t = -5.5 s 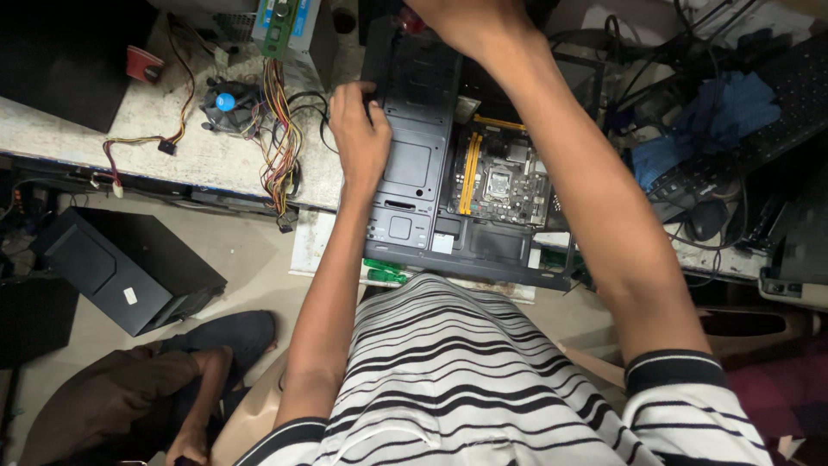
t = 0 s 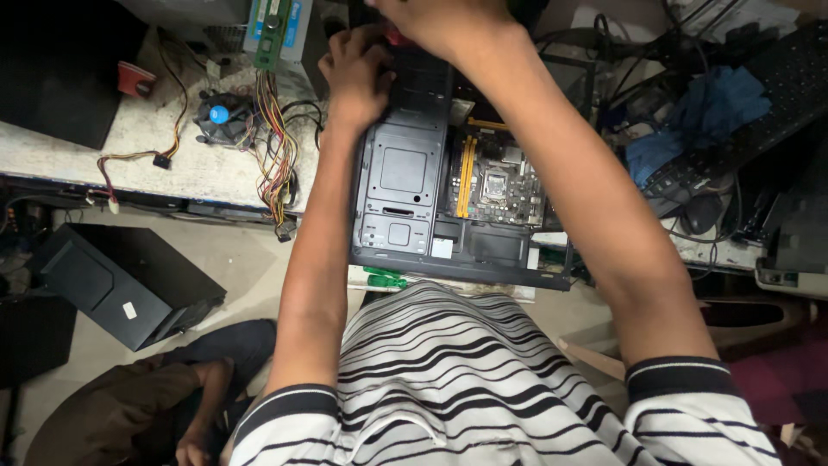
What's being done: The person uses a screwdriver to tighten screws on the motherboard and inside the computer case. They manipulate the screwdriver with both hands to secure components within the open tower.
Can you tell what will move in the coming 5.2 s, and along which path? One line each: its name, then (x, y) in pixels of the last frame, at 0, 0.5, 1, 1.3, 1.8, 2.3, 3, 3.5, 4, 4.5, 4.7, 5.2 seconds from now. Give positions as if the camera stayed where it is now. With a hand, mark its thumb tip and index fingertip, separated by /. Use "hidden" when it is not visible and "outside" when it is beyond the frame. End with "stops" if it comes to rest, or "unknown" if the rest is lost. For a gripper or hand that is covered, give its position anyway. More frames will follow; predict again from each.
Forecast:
blue and red screwdriver: hidden (394, 23) (469, 18) (576, 90) (556, 128) (545, 137) (544, 140) (541, 146) (540, 144) (511, 126) (502, 123) (497, 122)
left hand: (389, 78)/(387, 57) (388, 81)/(378, 51) (384, 83)/(387, 54) (392, 77)/(394, 46) (390, 74)/(386, 43) (471, 112)/(470, 107) (470, 117)/(472, 111) (469, 112)/(462, 117) (467, 112)/(480, 94) (414, 156)/(411, 127) stops

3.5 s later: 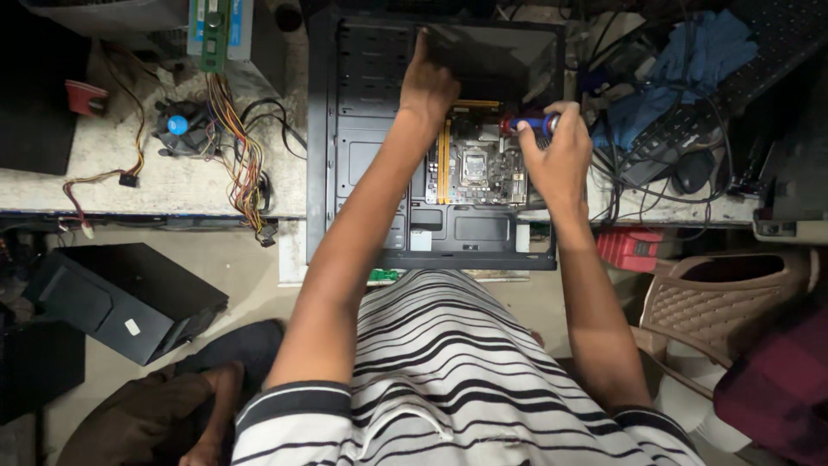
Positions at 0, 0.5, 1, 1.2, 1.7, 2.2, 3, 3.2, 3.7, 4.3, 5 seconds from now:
blue and red screwdriver: (515, 124) (514, 122) (482, 106) (473, 103) (468, 103) (468, 102) (464, 103) (450, 94) (440, 67) stops
left hand: (443, 94)/(437, 100) (438, 95)/(451, 75) (385, 146)/(379, 116) (387, 145)/(383, 119) (386, 144)/(383, 119) (386, 144)/(383, 119) (386, 145)/(383, 119) (386, 145)/(382, 119) (384, 146)/(379, 121) (409, 117)/(395, 82) (425, 85)/(424, 55)
right hand: (523, 123)/(550, 111) (526, 123)/(553, 112) (495, 102)/(521, 85) (484, 100)/(508, 84) (478, 100)/(501, 81) (478, 101)/(502, 82) (469, 102)/(490, 78) (451, 99)/(466, 67) (427, 58)/(451, 38) (436, 81)/(441, 43) (432, 84)/(441, 51)

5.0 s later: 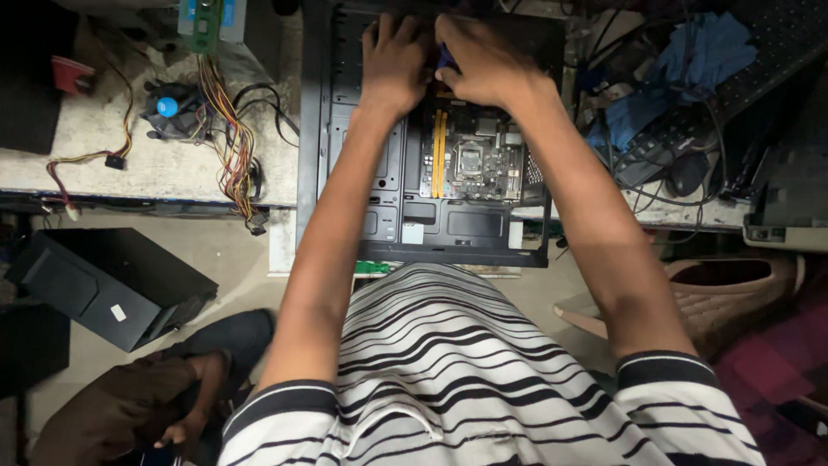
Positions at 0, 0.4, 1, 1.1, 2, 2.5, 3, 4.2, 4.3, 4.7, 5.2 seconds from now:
blue and red screwdriver: (442, 61) (444, 62) (469, 71) (479, 72) (473, 100) (473, 104) (446, 89) (450, 76) (449, 71) (443, 64) (434, 60)
left hand: (430, 76)/(430, 46) (429, 76)/(434, 49) (425, 82)/(431, 59) (425, 80)/(432, 44) (375, 41)/(382, 17) (375, 45)/(382, 20) (383, 53)/(391, 24) (429, 81)/(433, 62) (429, 85)/(436, 63) (442, 91)/(438, 53) (437, 87)/(433, 48)
right hand: (439, 76)/(449, 42) (436, 72)/(452, 35) (471, 71)/(491, 43) (485, 69)/(504, 44) (490, 108)/(510, 85) (488, 111)/(508, 90) (442, 95)/(454, 65) (445, 84)/(461, 52) (440, 78)/(461, 41) (440, 80)/(446, 42) (431, 75)/(439, 25)

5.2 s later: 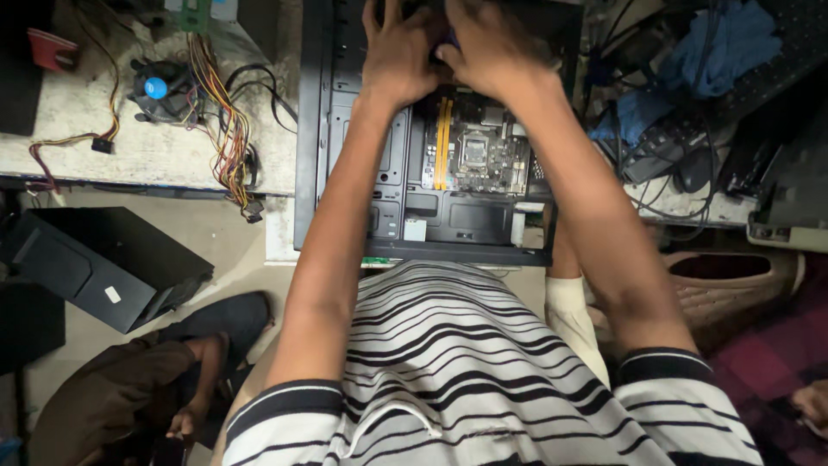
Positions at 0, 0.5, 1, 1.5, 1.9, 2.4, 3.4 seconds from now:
left hand: (449, 71)/(446, 29) (443, 72)/(444, 30) (447, 69)/(445, 34) (444, 73)/(442, 38) (444, 76)/(441, 34) (428, 64)/(437, 36) (422, 60)/(432, 27)
right hand: (444, 58)/(455, 4) (442, 56)/(460, 11) (449, 61)/(453, 2) (442, 56)/outside (440, 62)/(459, 1) (449, 72)/(449, 31) (444, 57)/(463, 4)

